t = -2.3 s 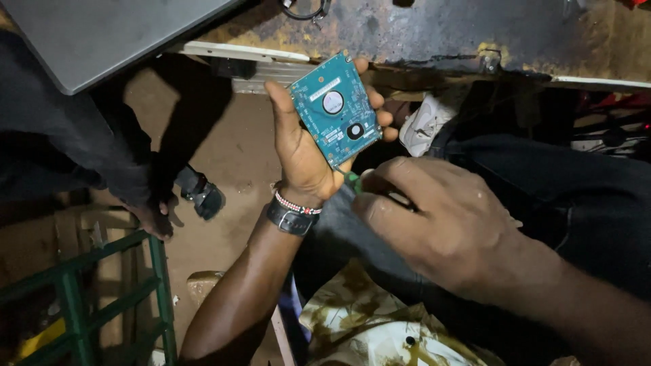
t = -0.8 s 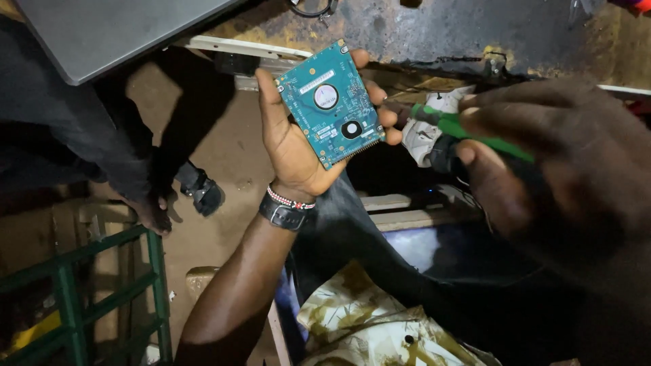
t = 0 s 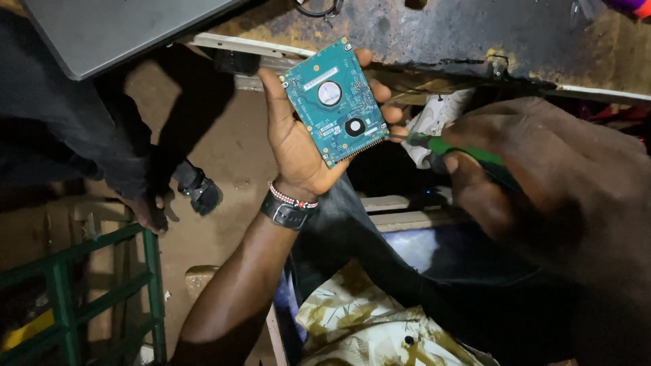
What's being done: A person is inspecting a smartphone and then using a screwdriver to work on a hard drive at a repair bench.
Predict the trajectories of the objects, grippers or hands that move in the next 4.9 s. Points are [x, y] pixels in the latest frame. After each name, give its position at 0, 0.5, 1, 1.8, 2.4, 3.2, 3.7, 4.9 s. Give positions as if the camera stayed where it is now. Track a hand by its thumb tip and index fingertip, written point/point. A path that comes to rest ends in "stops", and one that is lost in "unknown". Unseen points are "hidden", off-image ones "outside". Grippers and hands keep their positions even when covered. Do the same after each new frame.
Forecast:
green-handled screwdriver: [454, 150] [460, 137] [458, 130] [463, 116] [463, 115] [478, 125] [471, 134] [464, 144]
right hand: [468, 153]/[460, 126] [467, 149]/[469, 110] [472, 133]/[482, 103] [496, 110]/[505, 83] [493, 102]/[505, 77] [491, 136]/[505, 96] [484, 139]/[484, 104] [471, 144]/[469, 139]

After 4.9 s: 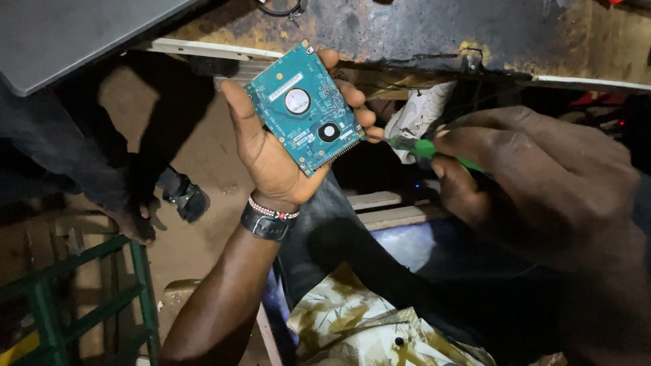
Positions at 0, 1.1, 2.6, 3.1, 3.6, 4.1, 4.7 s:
laptop hard drive with teal circuit board: [305, 109] [311, 110] [324, 108] [326, 109] [330, 110] [328, 113] [333, 115]
green-handled screwdriver: [431, 150] [422, 145] [414, 130] [419, 129] [428, 130] [431, 128] [433, 136]
left hand: [223, 92]/[336, 60] [278, 89]/[345, 62] [339, 116]/[349, 64] [346, 113]/[349, 60] [353, 118]/[353, 63] [356, 119]/[359, 74] [360, 126]/[363, 78]
right hand: [438, 150]/[436, 145] [425, 152]/[429, 144] [419, 138]/[429, 135] [425, 141]/[436, 125] [436, 134]/[441, 124] [438, 126]/[448, 112] [448, 123]/[448, 127]

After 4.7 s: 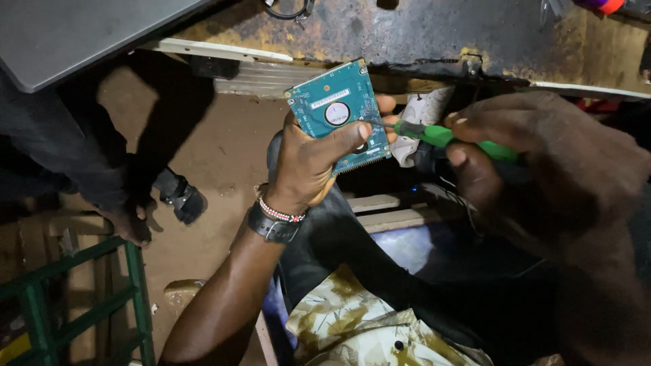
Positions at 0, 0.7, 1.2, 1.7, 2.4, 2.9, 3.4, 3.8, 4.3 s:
laptop hard drive with teal circuit board: [339, 116] [337, 115] [327, 108] [318, 107] stops
green-handled screwdriver: [439, 136] [441, 134] [438, 138] [453, 128] [453, 122] stops
left hand: [366, 127]/[368, 81] [367, 125]/[372, 87] [338, 111]/[357, 77] [329, 105]/[345, 61] [325, 107]/[344, 61] stops
right hand: [454, 124]/[454, 128] [458, 132]/[462, 116] [463, 157]/[475, 123] [474, 124]/[489, 104] [489, 108]/[494, 93] [486, 106]/[492, 94] [484, 103]/[494, 90] [475, 100]/[496, 90] [481, 98]/[498, 84]

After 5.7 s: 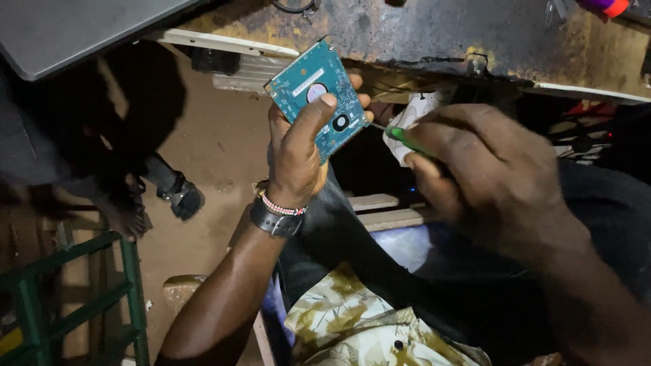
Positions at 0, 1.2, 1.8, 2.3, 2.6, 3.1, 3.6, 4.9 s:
laptop hard drive with teal circuit board: [318, 99] [306, 96] [305, 95] [307, 96] [307, 97] [297, 91] [308, 96] [307, 95]
green-handled screwdriver: [405, 138] [393, 133] [389, 133] [395, 133] [392, 135] [387, 131] [388, 135] [382, 128]
left hand: [331, 97]/[342, 71] [318, 89]/[329, 65] [318, 87]/[328, 65] [317, 86]/[327, 68] [314, 82]/[328, 65] [303, 78]/[316, 62] [320, 82]/[330, 69] [317, 78]/[324, 66]
right hand: [416, 155]/[416, 127] [406, 147]/[406, 138] [404, 150]/[399, 135] [396, 152]/[415, 140] [394, 152]/[411, 144] [400, 148]/[399, 137] [390, 155]/[395, 143] [388, 147]/[398, 138]

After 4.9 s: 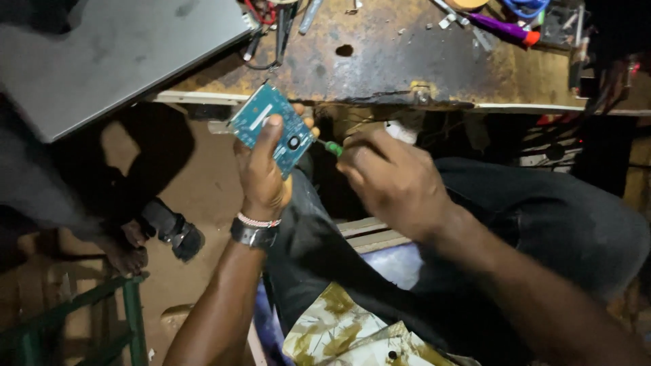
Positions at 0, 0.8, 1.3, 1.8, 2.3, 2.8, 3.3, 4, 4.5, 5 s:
laptop hard drive with teal circuit board: [273, 129] [289, 143] [299, 148] [306, 150] [328, 151] [342, 159] [347, 169] [349, 169] [334, 169] [335, 169]
green-handled screwdriver: [337, 149] [427, 37] [428, 46] [431, 61] stops
metal drive bracket: hidden hidden hidden hidden [352, 128] [354, 149] [360, 145] [357, 161] [342, 146] [345, 150]
left hand: [278, 115]/[285, 105] [280, 124]/[305, 115] [243, 122]/[320, 121] [297, 148]/[323, 125] [350, 168]/[335, 117] [355, 175]/[354, 128] [340, 184]/[357, 130] [334, 189]/[355, 133] [356, 192]/[325, 120] [363, 190]/[323, 120]
right hand: [340, 164]/[348, 157] [444, 73]/[438, 34] unknown

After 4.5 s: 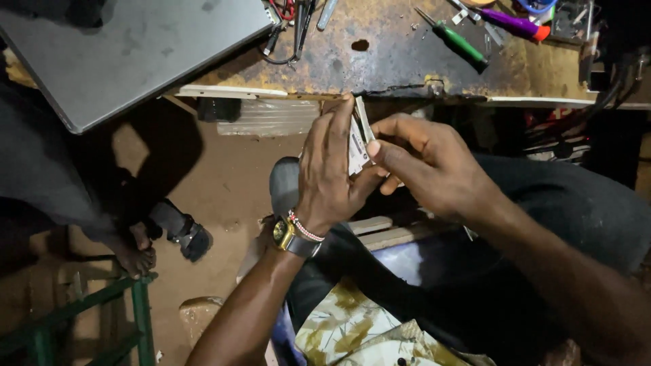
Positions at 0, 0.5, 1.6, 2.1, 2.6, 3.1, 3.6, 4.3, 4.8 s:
laptop hard drive with teal circuit board: [357, 147] [357, 148] [367, 140] [373, 152] [371, 151] [370, 150] [364, 145] stops
metal drive bracket: [365, 124] [368, 128] [373, 104] [378, 108] [373, 108] [372, 108] stops
left hand: [379, 168]/[347, 99] [385, 167]/[346, 99] [384, 162]/[361, 108] [369, 144]/[357, 118] [372, 144]/[339, 102] [367, 143]/[339, 102] [358, 137]/[333, 101] [356, 137]/[329, 102] [353, 137]/[327, 102]
right hand: [369, 147]/[360, 148] [379, 140]/[365, 133] [394, 122]/[387, 103] [396, 118]/[398, 111] [396, 120]/[394, 113] [394, 117]/[394, 112] [408, 125]/[394, 104] [404, 127]/[409, 119] [407, 130]/[401, 120]

